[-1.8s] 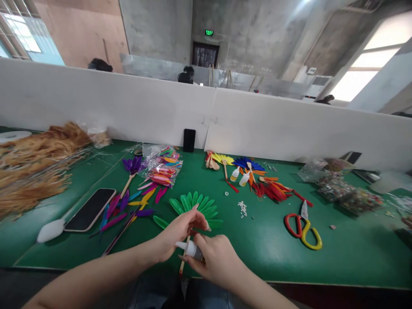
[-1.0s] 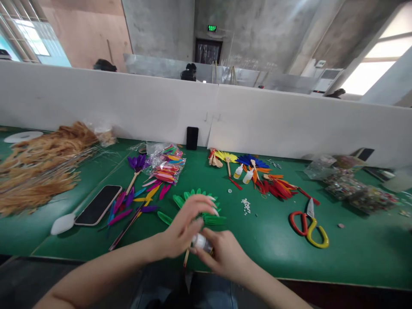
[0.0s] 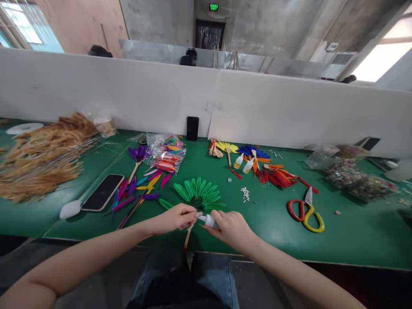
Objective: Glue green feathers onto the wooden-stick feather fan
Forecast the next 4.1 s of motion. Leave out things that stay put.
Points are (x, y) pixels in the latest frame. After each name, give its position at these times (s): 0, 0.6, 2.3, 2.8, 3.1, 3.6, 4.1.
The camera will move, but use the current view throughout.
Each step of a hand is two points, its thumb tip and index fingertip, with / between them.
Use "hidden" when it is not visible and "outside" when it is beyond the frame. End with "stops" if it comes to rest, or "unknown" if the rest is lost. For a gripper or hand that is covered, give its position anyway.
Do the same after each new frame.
white glue bottle with yellow label: (211, 221) (215, 235) hidden hidden hidden (235, 211) (216, 236)
left hand: (203, 214)/(191, 227) (199, 240)/(186, 244) (250, 230)/(255, 229) (241, 223)/(252, 218) (242, 221)/(251, 217) (219, 214)/(216, 218) (210, 224)/(203, 228)
right hand: (206, 225)/(214, 222) (208, 244)/(219, 244) unknown

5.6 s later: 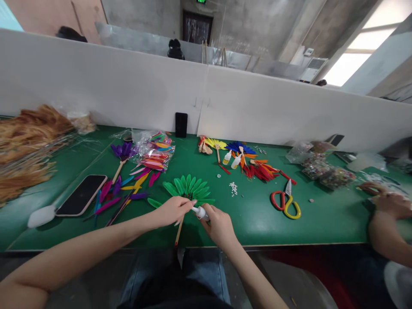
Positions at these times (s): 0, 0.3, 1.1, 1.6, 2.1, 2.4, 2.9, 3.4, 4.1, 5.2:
white glue bottle with yellow label: (202, 214) (201, 219) (209, 222) (223, 226) (226, 228) (231, 219) (240, 217) (238, 212) (217, 234) (223, 224)
left hand: (197, 201)/(185, 215) (195, 217)/(187, 220) (177, 185)/(179, 188) (182, 185)/(183, 186) (188, 180)/(192, 182) (203, 172)/(202, 181) (217, 174)/(215, 171) (216, 165)/(217, 165) (207, 200)/(228, 203) (216, 203)/(238, 205)
right hand: (202, 216)/(201, 214) (199, 223)/(200, 221) (194, 223)/(197, 219) (196, 227)/(200, 218) (199, 229)/(203, 217) (207, 227)/(210, 222) (220, 222)/(219, 223) (220, 214)/(218, 217) (215, 249)/(201, 250) (202, 225)/(207, 222)

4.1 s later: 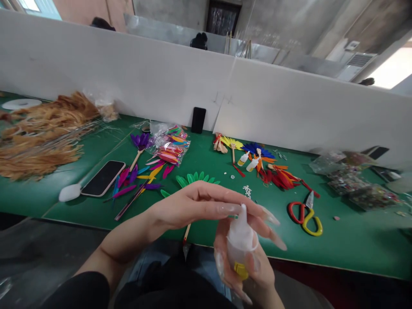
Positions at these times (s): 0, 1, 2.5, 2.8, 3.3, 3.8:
white glue bottle with yellow label: (241, 245) (245, 233) (231, 228) (233, 220) (243, 218) (239, 205)
left hand: (238, 208)/(263, 215) (246, 212)/(276, 220) (226, 197)/(253, 214) (214, 185)/(245, 182) (214, 175)/(215, 181) (200, 157)/(211, 169)
right hand: (242, 264)/(221, 258) (222, 230)/(226, 227) (214, 230)/(220, 206) (220, 223)/(222, 205) (231, 223)/(231, 210) (228, 207)/(227, 204)

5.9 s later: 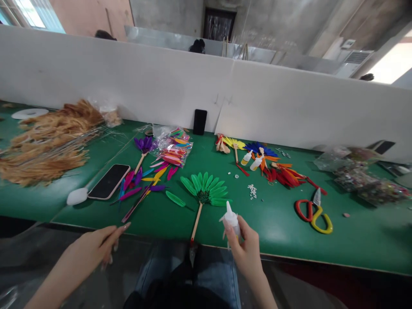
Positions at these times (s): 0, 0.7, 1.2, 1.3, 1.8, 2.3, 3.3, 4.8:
white glue bottle with yellow label: (231, 224) (207, 242) (212, 261) (213, 264) (212, 268) (209, 263) (202, 257) (191, 253)
right hand: (225, 225)/(228, 235) (209, 250)/(201, 237) (223, 250)/(202, 238) (219, 252)/(197, 242) (225, 261)/(209, 260) (221, 258)/(204, 255) (210, 245)/(220, 264) (212, 250)/(207, 229)

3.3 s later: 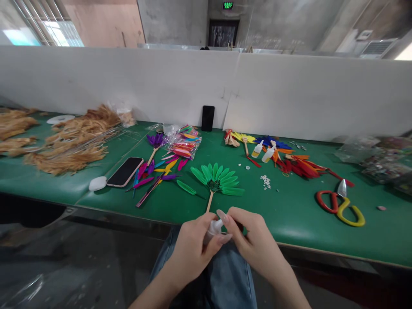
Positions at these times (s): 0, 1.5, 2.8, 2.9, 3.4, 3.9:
white glue bottle with yellow label: (214, 230) (203, 223) (218, 214) (220, 216) (214, 217) (219, 209)
left hand: (224, 232)/(222, 224) (203, 212)/(214, 219) (218, 199)/(228, 204) (219, 202)/(231, 207) (212, 198)/(219, 205) (208, 190)/(217, 185)
right hand: (222, 216)/(233, 236) (224, 217)/(218, 201) (223, 199)/(212, 219) (223, 200)/(213, 222) (208, 221)/(203, 204) (208, 213)/(211, 194)

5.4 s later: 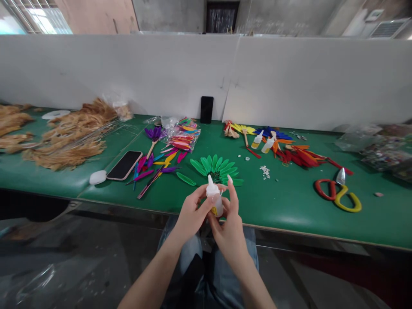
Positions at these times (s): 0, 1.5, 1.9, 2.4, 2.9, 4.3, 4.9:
white glue bottle with yellow label: (214, 198) (210, 205) (196, 199) (195, 198) (194, 197) (236, 194) (237, 194)
left hand: (217, 195)/(221, 185) (216, 205)/(219, 195) (201, 200)/(202, 193) (200, 200)/(200, 194) (200, 198)/(199, 193) (155, 181)/(150, 178) (147, 176)/(152, 166)
right hand: (210, 210)/(232, 181) (220, 179)/(215, 195) (210, 182)/(213, 194) (206, 180)/(210, 194) (206, 179)/(208, 193) (234, 188)/(232, 189) (228, 189)/(230, 194)

